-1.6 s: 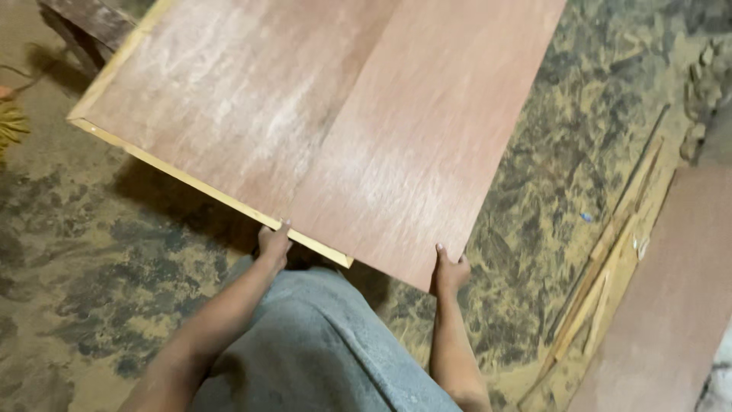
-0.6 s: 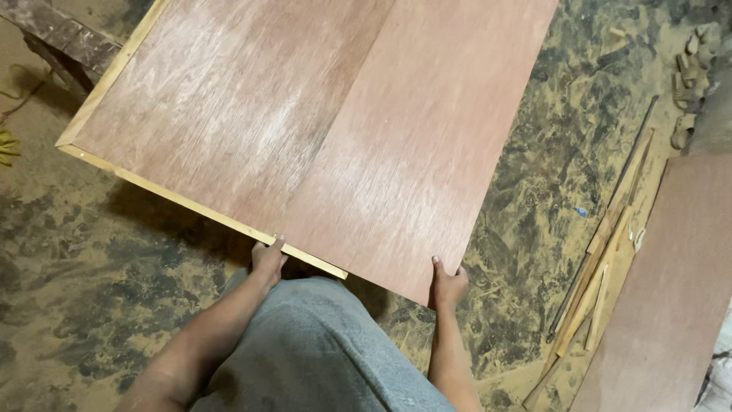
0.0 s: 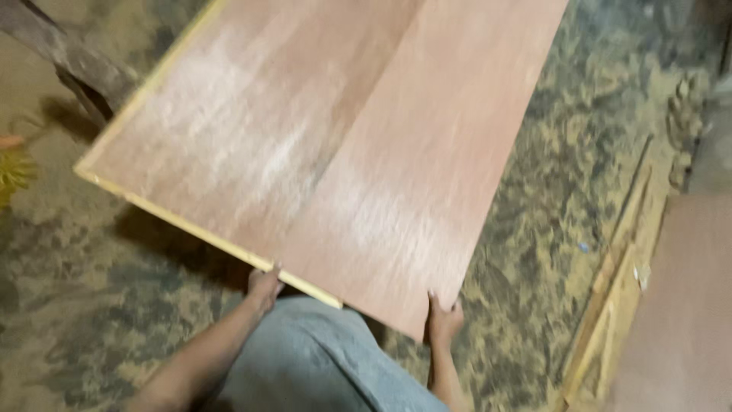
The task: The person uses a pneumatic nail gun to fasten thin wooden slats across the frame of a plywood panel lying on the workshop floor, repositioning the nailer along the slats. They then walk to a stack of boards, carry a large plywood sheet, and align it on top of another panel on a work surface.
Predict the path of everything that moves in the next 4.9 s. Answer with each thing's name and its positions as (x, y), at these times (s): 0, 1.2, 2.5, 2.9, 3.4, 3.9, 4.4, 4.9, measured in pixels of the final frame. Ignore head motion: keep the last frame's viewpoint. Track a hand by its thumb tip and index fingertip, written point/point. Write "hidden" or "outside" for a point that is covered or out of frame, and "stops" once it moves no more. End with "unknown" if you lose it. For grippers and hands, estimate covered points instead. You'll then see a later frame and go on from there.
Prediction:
long pinkish plywood sheet: (423, 154) (440, 137) (418, 182) (415, 190) (411, 202) (415, 196) (417, 184) (416, 183)
left hand: (282, 254)/(280, 252) (286, 253)/(284, 254) (292, 256)/(286, 258) (290, 258)/(286, 258) (287, 259)/(283, 260) (286, 260)/(283, 260) (286, 259)/(283, 257) (331, 252)/(324, 220)
right hand: (432, 292)/(444, 296) (447, 288)/(452, 288) (440, 289)/(448, 287) stops

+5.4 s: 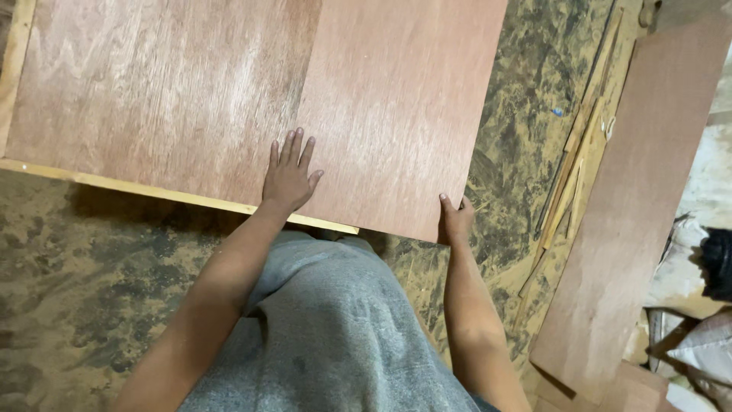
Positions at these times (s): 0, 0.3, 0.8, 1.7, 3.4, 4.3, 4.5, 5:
long pinkish plywood sheet: (400, 92) (400, 97) (370, 71) (379, 43) stops
left hand: (322, 172)/(311, 136) (321, 175)/(310, 140) (309, 163)/(294, 129) (352, 116)/(292, 120) (306, 57)/(295, 86) outside outside outside
right hand: (441, 190)/(449, 188) (436, 195)/(451, 194) (436, 191)/(433, 191) (511, 189)/(500, 191) outside outside outside outside

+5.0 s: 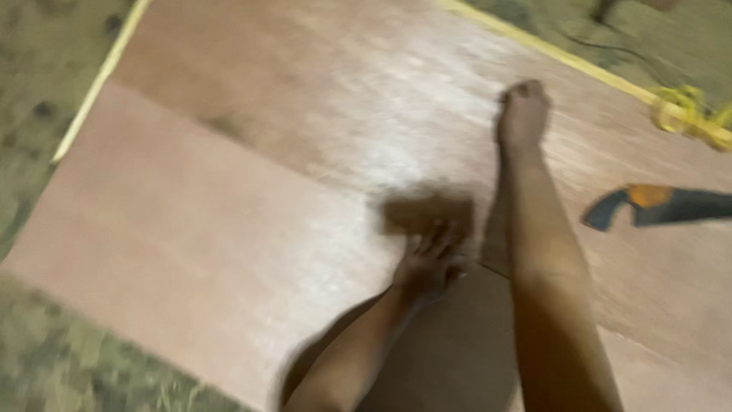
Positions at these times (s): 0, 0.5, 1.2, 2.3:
left hand: (463, 273)/(464, 236) (462, 277)/(458, 233) (158, 150)/(149, 128) (358, 243)/(383, 197)
right hand: (509, 96)/(503, 93) (249, 199)/(240, 181) (243, 197)/(249, 163) (210, 202)/(228, 175)

